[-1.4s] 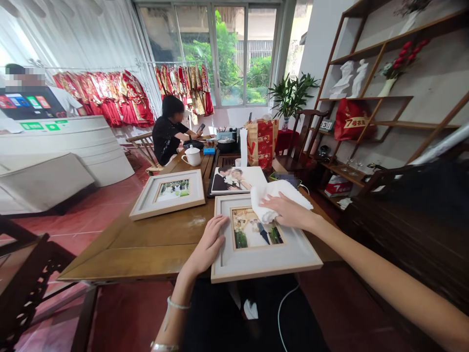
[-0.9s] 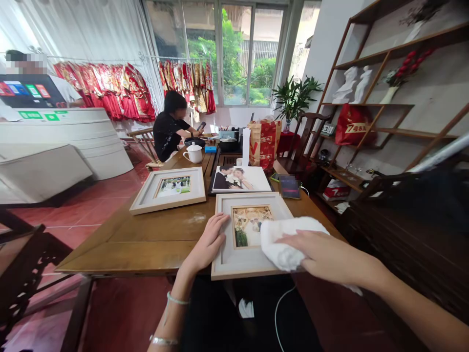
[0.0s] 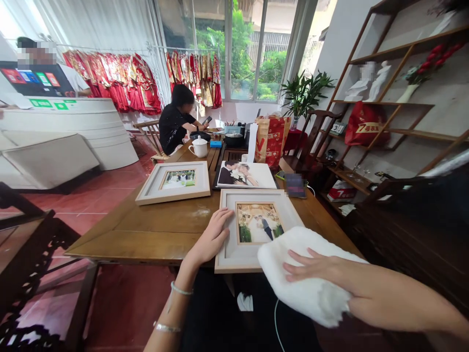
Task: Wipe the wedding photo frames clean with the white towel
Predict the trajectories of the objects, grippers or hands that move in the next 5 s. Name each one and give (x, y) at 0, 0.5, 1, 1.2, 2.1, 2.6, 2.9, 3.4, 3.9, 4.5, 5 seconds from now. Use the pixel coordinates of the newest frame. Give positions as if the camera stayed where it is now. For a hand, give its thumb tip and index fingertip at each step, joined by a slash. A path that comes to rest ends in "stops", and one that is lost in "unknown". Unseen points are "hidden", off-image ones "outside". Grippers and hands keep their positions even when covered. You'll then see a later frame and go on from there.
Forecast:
white towel: (308, 272) (289, 217) (303, 257) (286, 239) (283, 192) (272, 240) (291, 231) (259, 183) (257, 197) (261, 242) (298, 222)
right hand: (338, 299)/(289, 276) (287, 239)/(263, 216) (324, 286)/(281, 260) (296, 266)/(261, 241) (282, 203)/(263, 190) (286, 259)/(249, 251) (310, 248)/(277, 235) (260, 196)/(243, 187) (260, 210)/(242, 207) (279, 263)/(236, 254) (314, 242)/(281, 231)

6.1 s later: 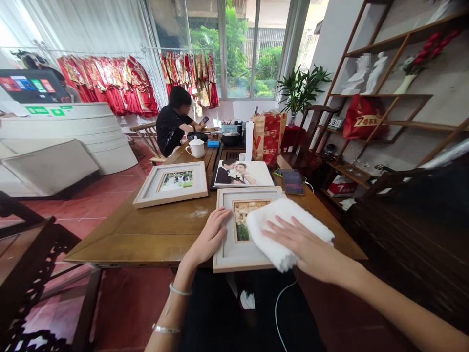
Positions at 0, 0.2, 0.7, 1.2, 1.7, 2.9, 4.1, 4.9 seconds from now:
white towel: (286, 230) (288, 199) (272, 247) (295, 205) (264, 245) (275, 253) (308, 220) (255, 199)
right hand: (307, 257)/(263, 233) (296, 218)/(269, 199) (297, 270)/(253, 252) (308, 226)/(277, 205) (290, 268)/(242, 251) (303, 282)/(248, 258) (312, 235)/(284, 222) (262, 214)/(237, 209)

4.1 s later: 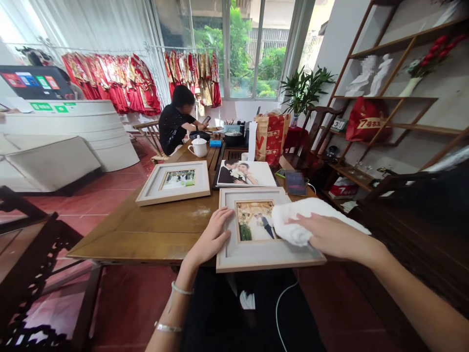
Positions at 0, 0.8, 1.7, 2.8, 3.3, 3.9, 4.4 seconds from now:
white towel: (311, 221) (258, 199) (272, 252) (289, 274) (290, 198) (307, 253) (297, 214)
left hand: (228, 231)/(236, 213) (228, 231)/(238, 213) (230, 223)/(236, 208) (230, 228)/(237, 210) (231, 225)/(236, 209) (233, 223)/(228, 201) (230, 226)/(215, 201)
right hand: (315, 236)/(287, 223) (265, 214)/(240, 208) (302, 281)/(250, 269) (334, 301)/(263, 291) (290, 211)/(268, 195) (330, 276)/(281, 262) (301, 237)/(270, 219)

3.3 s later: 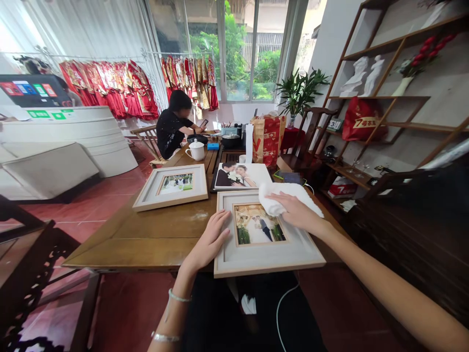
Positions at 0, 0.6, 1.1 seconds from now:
white towel: (287, 199) (305, 255) (294, 216)
left hand: (228, 229)/(233, 212) (230, 227)/(225, 205) (227, 230)/(213, 205)
right hand: (288, 213)/(265, 197) (328, 279)/(278, 266) (299, 239)/(268, 222)

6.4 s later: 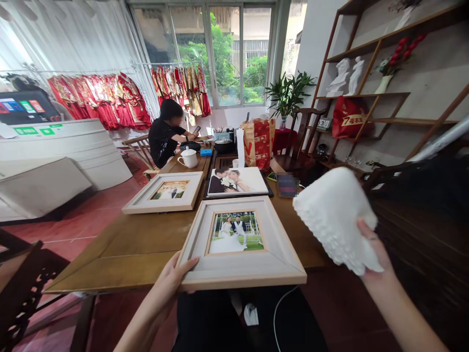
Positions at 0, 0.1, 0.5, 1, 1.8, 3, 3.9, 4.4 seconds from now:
white towel: (339, 218) (322, 225) (295, 225) (295, 221) hidden (284, 223) (300, 247) (256, 211)
wooden frame with green garden wedding photo: (236, 232) (239, 232) (246, 230) stops
left hand: (203, 254)/(199, 255) (207, 254)/(202, 254) (215, 254)/(209, 250) (215, 237)/(211, 217) (211, 246)/(219, 221) (212, 244)/(222, 222) (212, 239)/(223, 224) (213, 239)/(223, 226)
right hand: (353, 216)/(336, 213) (337, 218)/(317, 218) (307, 217)/(292, 214) (309, 216)/(295, 208) unknown

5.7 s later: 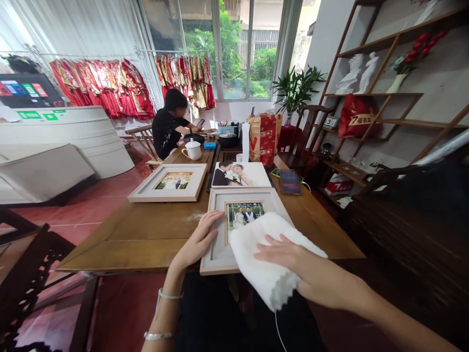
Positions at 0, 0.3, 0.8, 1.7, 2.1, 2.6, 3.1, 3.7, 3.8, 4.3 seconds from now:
white towel: (271, 254) (291, 238) (256, 205) (257, 233) (265, 274) (278, 198) (237, 194) (293, 197) (285, 193) (275, 256)
right hand: (306, 279)/(254, 257) (314, 250)/(277, 241) (268, 219)/(243, 209) (269, 253)/(238, 237) (297, 302)/(237, 293) (283, 213)/(257, 198) (245, 209)/(222, 206) (300, 210)/(274, 197) (288, 206)/(265, 192) (307, 277)/(254, 269)

